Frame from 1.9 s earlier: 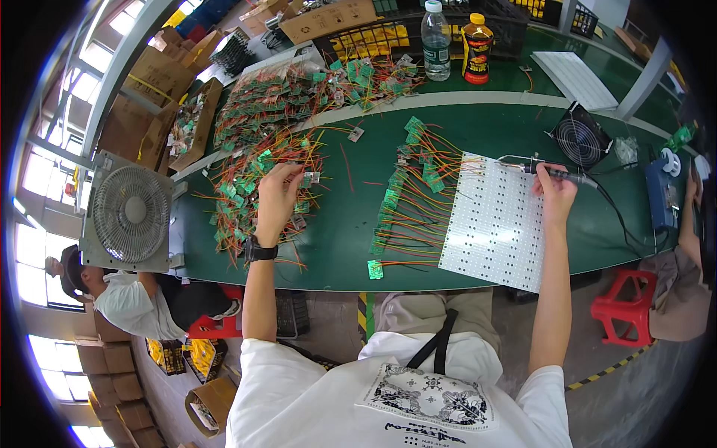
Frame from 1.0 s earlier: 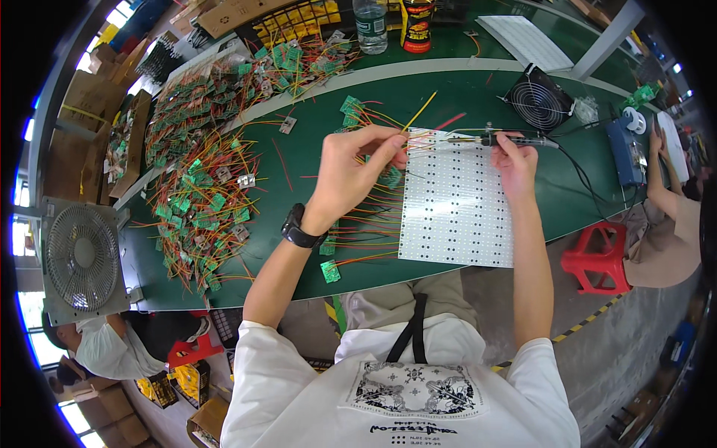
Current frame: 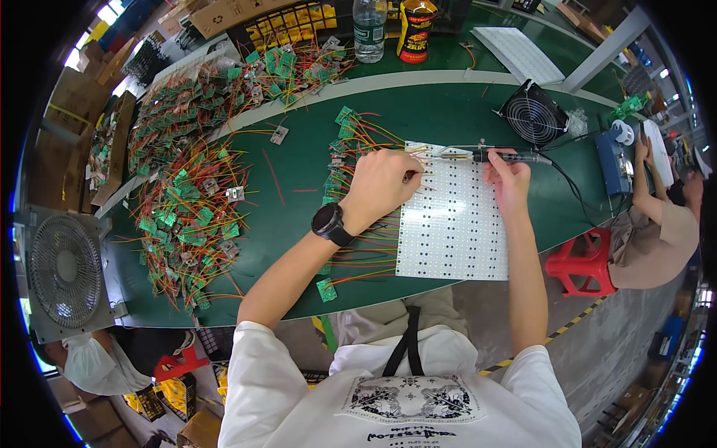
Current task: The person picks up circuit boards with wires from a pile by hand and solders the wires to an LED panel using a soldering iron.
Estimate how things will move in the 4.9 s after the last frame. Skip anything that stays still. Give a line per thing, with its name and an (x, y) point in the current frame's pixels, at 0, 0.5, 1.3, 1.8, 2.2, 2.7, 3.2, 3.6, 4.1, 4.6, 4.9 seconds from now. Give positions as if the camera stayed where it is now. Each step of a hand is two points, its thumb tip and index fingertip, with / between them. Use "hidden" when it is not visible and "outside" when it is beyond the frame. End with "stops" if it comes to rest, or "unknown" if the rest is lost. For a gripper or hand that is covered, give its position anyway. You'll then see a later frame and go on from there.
left hand: (416, 175)/(416, 171) (416, 173)/(415, 171) (416, 171)/(414, 169) (415, 172)/(414, 170) (419, 170)/(417, 166) (429, 187)/(423, 183) (421, 179)/(420, 175) (423, 176)/(417, 172) (428, 176)/(423, 169) (423, 174)/(421, 171) (421, 171)/(418, 168)

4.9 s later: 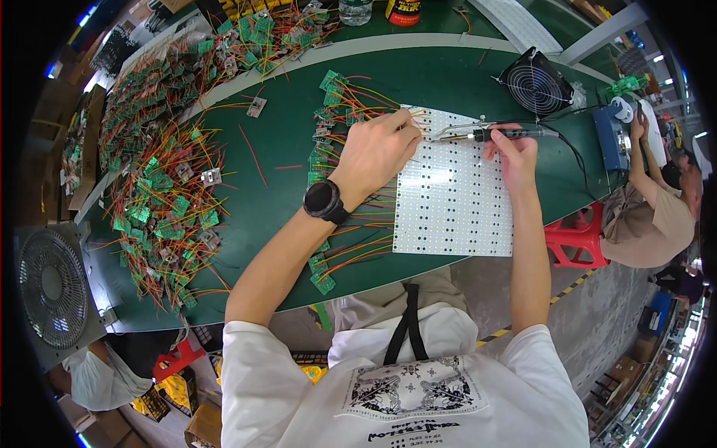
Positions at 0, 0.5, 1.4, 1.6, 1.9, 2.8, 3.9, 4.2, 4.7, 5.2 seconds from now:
soldering iron: (501, 134) (500, 134) (504, 131) (502, 130) (511, 127) (511, 126) (522, 129) (523, 130) (511, 127) (512, 128)
small green circuit board with wires: (211, 177) (211, 177) (211, 177) (211, 177) (211, 177) (213, 168) (271, 245) (269, 242) (340, 148) (414, 167)
left hand: (418, 140)/(414, 137) (418, 140)/(412, 137) (417, 140)/(413, 136) (418, 140)/(417, 135) (375, 121)/(366, 117) (228, 160)/(212, 161) (268, 228)/(260, 217) (262, 231)/(254, 212) (374, 117)/(376, 108) (450, 132)/(451, 139)
right hand: (494, 132)/(491, 126) (492, 134)/(489, 126) (498, 129)/(494, 124) (493, 127)/(492, 124) (502, 123)/(502, 121) (501, 121)/(501, 119) (512, 122)/(508, 119) (514, 123)/(511, 119) (505, 122)/(500, 121) (506, 123)/(501, 122)

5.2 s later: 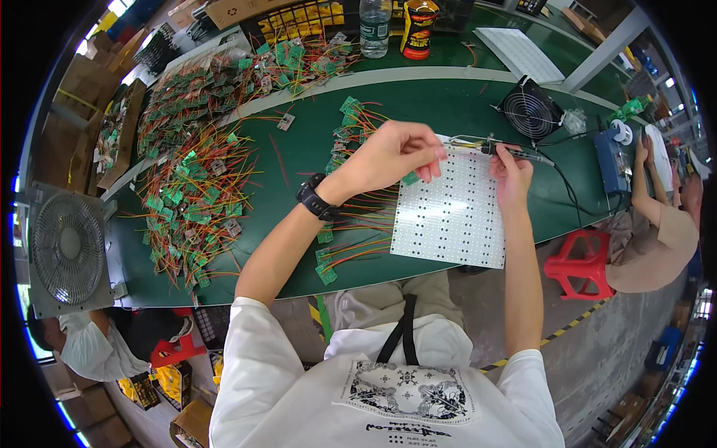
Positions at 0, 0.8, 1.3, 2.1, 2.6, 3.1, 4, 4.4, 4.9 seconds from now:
soldering iron: (506, 151) (516, 154) (500, 159) (494, 163) (498, 162) (507, 162) (496, 165) stops
left hand: (439, 148)/(442, 156) (419, 171)/(417, 169) (419, 171)/(417, 168) (412, 168)/(412, 165) (413, 168)/(412, 166) (431, 186)/(425, 184) (415, 168)/(412, 167) stops
right hand: (501, 147)/(497, 146) (506, 150)/(503, 145) (492, 157)/(492, 152) (486, 162)/(485, 158) (491, 161)/(489, 156) (501, 158)/(498, 154) (487, 163)/(487, 160) (487, 165)/(486, 160) unknown

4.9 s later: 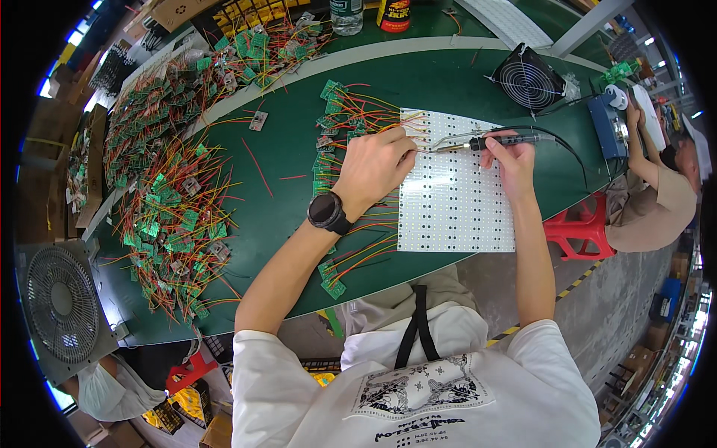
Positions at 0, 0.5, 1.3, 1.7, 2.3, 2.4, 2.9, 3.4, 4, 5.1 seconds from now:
small green circuit board with wires: hidden hidden hidden (219, 231) (237, 248) (230, 244) (220, 188) (232, 193) hidden hidden

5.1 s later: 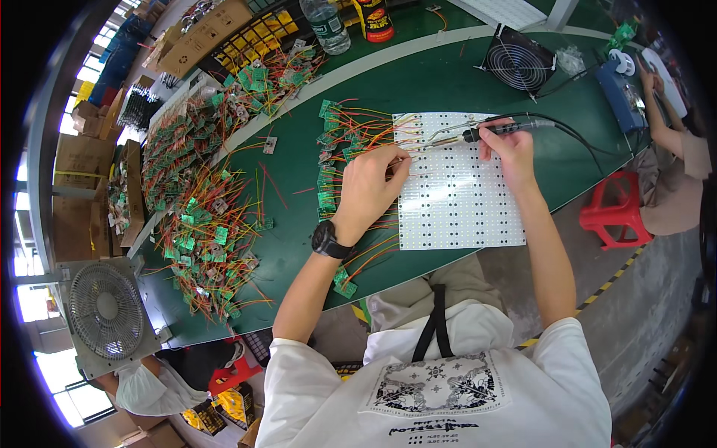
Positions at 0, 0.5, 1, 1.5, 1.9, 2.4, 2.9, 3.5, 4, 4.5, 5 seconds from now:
soldering iron: (493, 131) (491, 134) (490, 134) (497, 131) (499, 123) (500, 133) (498, 136) (495, 136) (500, 133) (513, 125) (505, 92)
white LED panel: (457, 184) (457, 184) (457, 184) (457, 184) (457, 184) (457, 184) (457, 184) (457, 184) (457, 184) (457, 184) (459, 163)
left hand: (407, 164)/(405, 158) (408, 167)/(405, 163) (407, 165)/(406, 163) (408, 165)/(407, 163) (424, 174)/(418, 173) (414, 167)/(406, 165) (415, 163)/(408, 163) (416, 164)/(408, 164) (416, 163)/(409, 161) (410, 187)/(397, 160) (429, 267)/(431, 238)
right hand: (482, 132)/(481, 127) (482, 136)/(482, 131) (482, 136)/(481, 131) (490, 130)/(487, 126) (491, 123)/(488, 121) (492, 136)/(489, 128) (489, 138)/(485, 131) (488, 139)/(483, 131) (492, 136)/(488, 129) (501, 124)/(502, 118) (495, 90)/(493, 89)

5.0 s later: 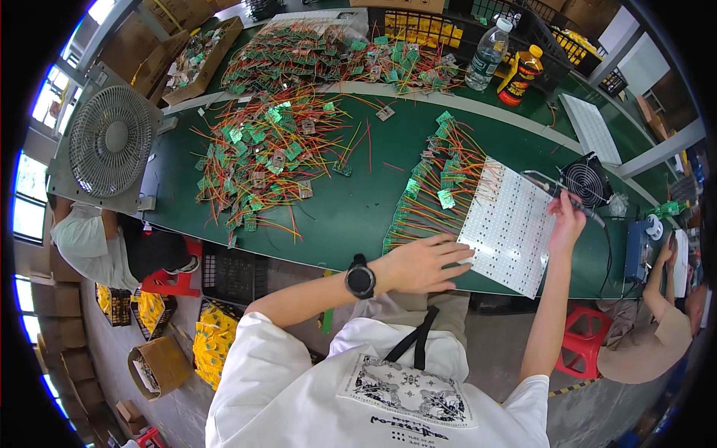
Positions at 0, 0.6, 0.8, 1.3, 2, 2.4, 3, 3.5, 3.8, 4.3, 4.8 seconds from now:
small green circuit board with wires: (342, 169) (334, 166) (340, 170) (339, 177) (354, 155) (370, 162) (358, 74) hidden hidden hidden hidden
small green circuit board with wires: (385, 113) (385, 113) (385, 113) (385, 113) (385, 113) (385, 113) (385, 113) (385, 113) (385, 113) (371, 102) (351, 194)
left hand: (452, 286)/(467, 264) (345, 166)/(332, 159) (342, 169)/(334, 159) (331, 171)/(330, 167) (348, 147)/(346, 137) (356, 164)/(348, 156) (365, 88)/(352, 78) (318, 157)/(311, 147) (358, 140)/(350, 132) (379, 103)/(373, 100) (360, 195)/(367, 188)
right hand: (564, 193)/(563, 191) (554, 190)/(550, 189) stops

